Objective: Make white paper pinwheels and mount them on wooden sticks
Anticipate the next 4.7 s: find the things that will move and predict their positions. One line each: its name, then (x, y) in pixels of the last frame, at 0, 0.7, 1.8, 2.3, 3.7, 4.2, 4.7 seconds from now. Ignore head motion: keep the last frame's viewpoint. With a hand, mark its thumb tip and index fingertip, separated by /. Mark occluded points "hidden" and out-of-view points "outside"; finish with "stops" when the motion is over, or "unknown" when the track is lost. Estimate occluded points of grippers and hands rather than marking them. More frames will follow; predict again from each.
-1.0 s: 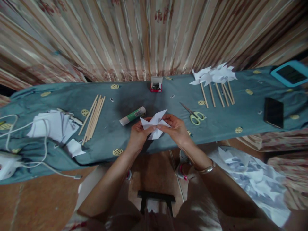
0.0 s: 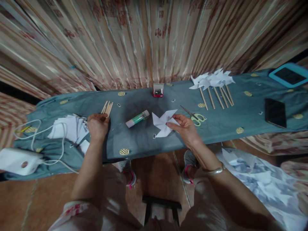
white paper pinwheel: (164, 123) (162, 123) (162, 149) (159, 149) (159, 146) (159, 144) (159, 142)
wooden stick: hidden hidden (158, 152) (159, 157) (161, 159) stops
right hand: (165, 124)/(170, 118) (163, 124)/(168, 118) (164, 152)/(165, 147) (166, 152)/(160, 145) (167, 145)/(159, 142) (168, 142)/(160, 140) (167, 142)/(159, 138)

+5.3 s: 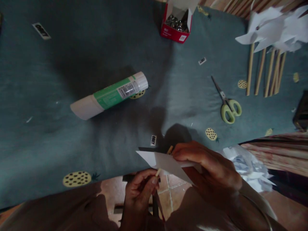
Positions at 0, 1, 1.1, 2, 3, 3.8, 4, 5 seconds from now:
white paper pinwheel: (166, 164) (169, 151) (172, 149) (225, 109) (251, 81) (250, 74) (248, 74) (244, 61)
wooden stick: (158, 173) (157, 180) (156, 181) (188, 154) (189, 142) (188, 139) (187, 140) (185, 138)
left hand: (158, 176)/(158, 178) (162, 193)/(156, 178) (164, 195)/(156, 178) (205, 161)/(189, 147) (218, 149)/(187, 126) (213, 143)/(189, 125) (211, 142)/(188, 125) (214, 139)/(187, 119)
right hand: (181, 159)/(172, 160) (172, 152)/(173, 146) (177, 154)/(177, 142) (233, 108)/(219, 100) (305, 101)/(236, 105) (277, 109)/(223, 107) (286, 94)/(232, 101) (272, 96)/(219, 122)

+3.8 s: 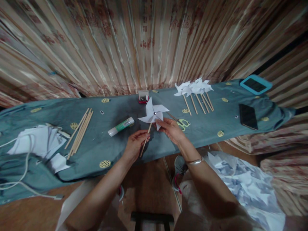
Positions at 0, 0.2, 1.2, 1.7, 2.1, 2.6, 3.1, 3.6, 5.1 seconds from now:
white paper pinwheel: (154, 114) (155, 113) (151, 111) (160, 116) (161, 115) (161, 116) (160, 115) (159, 114) (162, 118)
right hand: (157, 120)/(156, 123) (161, 116)/(161, 121) (159, 118)/(160, 129) (170, 112)/(169, 113) (168, 114)/(169, 117) (167, 114)/(169, 118) (166, 116)/(167, 118) (164, 118)/(165, 119) (164, 119)/(165, 115)

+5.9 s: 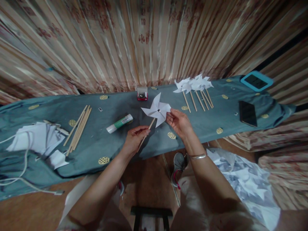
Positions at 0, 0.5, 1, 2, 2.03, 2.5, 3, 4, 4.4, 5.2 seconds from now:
white paper pinwheel: (158, 110) (157, 109) (155, 107) (155, 107) (155, 107) (155, 106) (155, 106) (153, 106) (152, 105) (151, 105)
wooden stick: (147, 132) (147, 131) (145, 130) (145, 129) (145, 129) (145, 128) (146, 128) (142, 127) stops
left hand: (152, 131)/(149, 128) (152, 130)/(150, 126) (151, 128)/(148, 125) (150, 129)/(148, 125) (150, 129)/(148, 125) (150, 128)/(148, 124) (150, 128)/(147, 123) (146, 126)/(145, 124) stops
right hand: (169, 107)/(172, 110) (162, 113)/(164, 114) (160, 114)/(160, 117) (162, 113)/(165, 113) (162, 113)/(165, 113) (157, 116)/(160, 117) (154, 117)/(156, 118) (162, 103)/(163, 109) (160, 103)/(160, 107) (157, 107)/(158, 111)

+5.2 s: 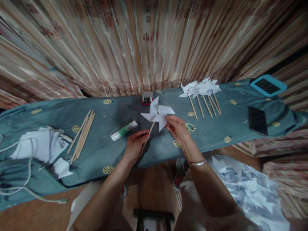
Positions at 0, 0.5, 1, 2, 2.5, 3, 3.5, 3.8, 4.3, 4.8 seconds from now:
right hand: (165, 117)/(165, 120) (162, 119)/(162, 121) (172, 111)/(169, 117) (165, 120)/(164, 119) (162, 122)/(162, 122) (167, 117)/(169, 122) (163, 119)/(164, 123) (161, 121)/(162, 124) (160, 120)/(160, 128) (174, 112)/(173, 114)

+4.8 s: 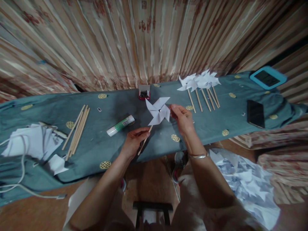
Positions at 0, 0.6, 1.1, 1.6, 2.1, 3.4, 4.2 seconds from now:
right hand: (171, 105)/(171, 108) (168, 109)/(168, 113) (165, 111)/(167, 114) (161, 112)/(164, 115) (160, 113)/(162, 116) (158, 115)/(161, 116) (170, 104)/(170, 110)

